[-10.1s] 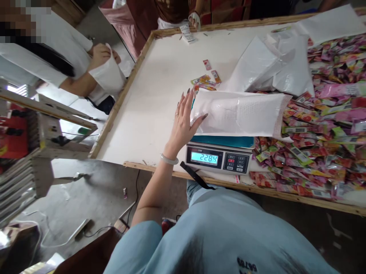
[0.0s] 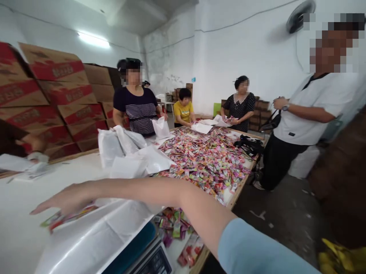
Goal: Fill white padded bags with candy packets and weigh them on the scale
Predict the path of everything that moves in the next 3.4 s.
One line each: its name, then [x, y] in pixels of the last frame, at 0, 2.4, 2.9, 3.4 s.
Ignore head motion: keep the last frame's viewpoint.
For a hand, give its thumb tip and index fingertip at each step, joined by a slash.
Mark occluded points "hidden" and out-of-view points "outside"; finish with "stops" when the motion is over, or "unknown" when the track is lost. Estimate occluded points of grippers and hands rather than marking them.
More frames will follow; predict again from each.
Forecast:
right hand: [59, 202]/[30, 217] [160, 196]/[163, 192] [158, 205]/[159, 200] unknown

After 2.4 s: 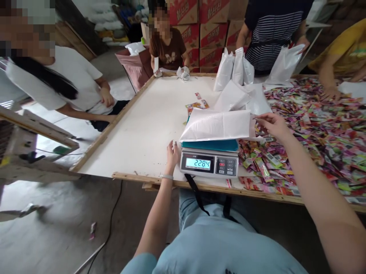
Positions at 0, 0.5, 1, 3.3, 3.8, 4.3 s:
white padded bag: [218, 126] [218, 126] [218, 126] [218, 126] [173, 126] [135, 127]
white padded bag: [231, 97] [231, 97] [231, 97] [231, 97] [231, 97] [222, 99]

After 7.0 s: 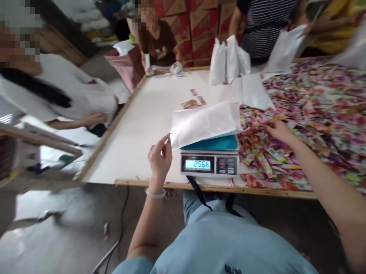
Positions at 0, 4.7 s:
left hand: [168, 143]/[172, 135] [184, 126]/[180, 115]
right hand: [260, 123]/[262, 128] [283, 120]/[283, 120]

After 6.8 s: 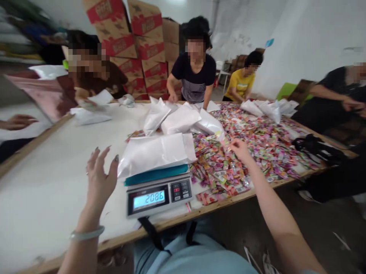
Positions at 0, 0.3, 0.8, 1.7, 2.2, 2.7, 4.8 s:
white padded bag: [157, 155] [157, 155] [157, 155] [157, 155] [157, 155] [157, 155] [79, 178]
colorful candy packet: hidden hidden hidden [213, 153] [200, 140] hidden hidden
left hand: [120, 161]/[112, 145] [106, 164]/[101, 154] [111, 161]/[107, 152] [136, 150]/[133, 138] [138, 150]/[136, 138] [141, 149]/[141, 138] [100, 185]/[97, 171]
right hand: [226, 143]/[232, 149] [191, 151]/[197, 149] unknown

